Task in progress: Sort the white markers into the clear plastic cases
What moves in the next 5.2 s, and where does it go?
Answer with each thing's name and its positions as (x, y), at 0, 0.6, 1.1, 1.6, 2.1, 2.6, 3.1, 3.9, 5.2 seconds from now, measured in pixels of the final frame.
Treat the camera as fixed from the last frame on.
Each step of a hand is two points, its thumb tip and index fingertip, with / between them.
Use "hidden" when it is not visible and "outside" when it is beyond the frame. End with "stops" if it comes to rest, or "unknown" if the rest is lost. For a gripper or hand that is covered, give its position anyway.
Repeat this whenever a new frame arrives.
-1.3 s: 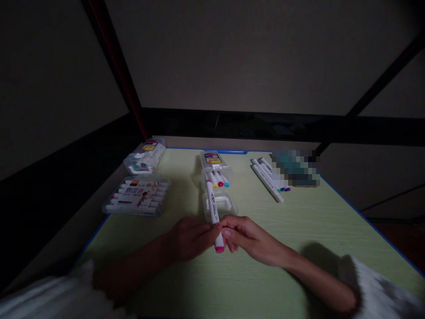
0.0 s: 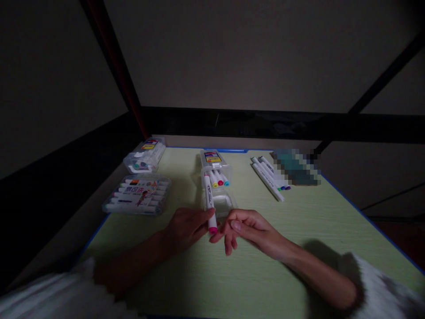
white marker with pink end: (210, 204) (209, 199) (210, 194) (210, 189) (210, 187) (210, 186) (209, 184) (208, 182) (207, 180)
left hand: (214, 226)/(216, 215) (214, 222)/(214, 209) (215, 215)/(215, 200) (208, 208)/(216, 193) (206, 206)/(215, 190) (206, 207)/(214, 189) (205, 207)/(214, 187) (207, 206)/(215, 191) (205, 204)/(213, 192)
right hand: (229, 224)/(226, 239) (227, 228)/(217, 233) (232, 214)/(222, 219) (233, 207)/(219, 203) (234, 207)/(217, 198) (234, 208)/(216, 197) (233, 209)/(215, 197) (232, 208)/(214, 196) (229, 211)/(214, 198)

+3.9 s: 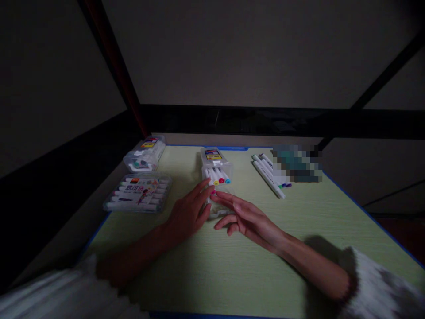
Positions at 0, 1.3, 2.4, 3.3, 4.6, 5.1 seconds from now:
left hand: (208, 204)/(215, 189) (205, 202)/(213, 189) (205, 203)/(212, 197) (207, 202)/(213, 197) (210, 205)/(211, 213) (209, 206)/(211, 212)
right hand: (232, 205)/(215, 193) (230, 208)/(215, 195) (225, 214)/(212, 201) (225, 216)/(212, 202) (222, 211)/(218, 186) (223, 212)/(224, 184)

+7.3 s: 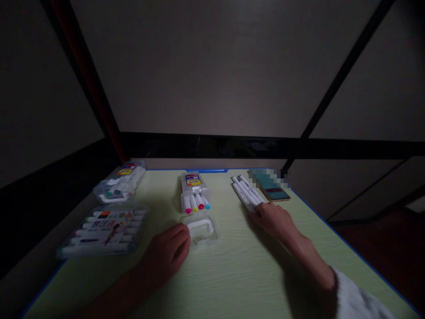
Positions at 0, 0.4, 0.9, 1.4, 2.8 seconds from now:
white marker with dark green end: (244, 198) (239, 192) (221, 195) (212, 207) (213, 219)
left hand: (187, 238)/(191, 245) (186, 237)/(190, 244) (184, 238)/(189, 240) (180, 228)/(179, 217) (178, 221)/(183, 220)
right hand: (253, 213)/(257, 217) (247, 210)/(254, 219) (236, 214)/(245, 220) (235, 216)/(242, 220) (236, 219)/(242, 220)

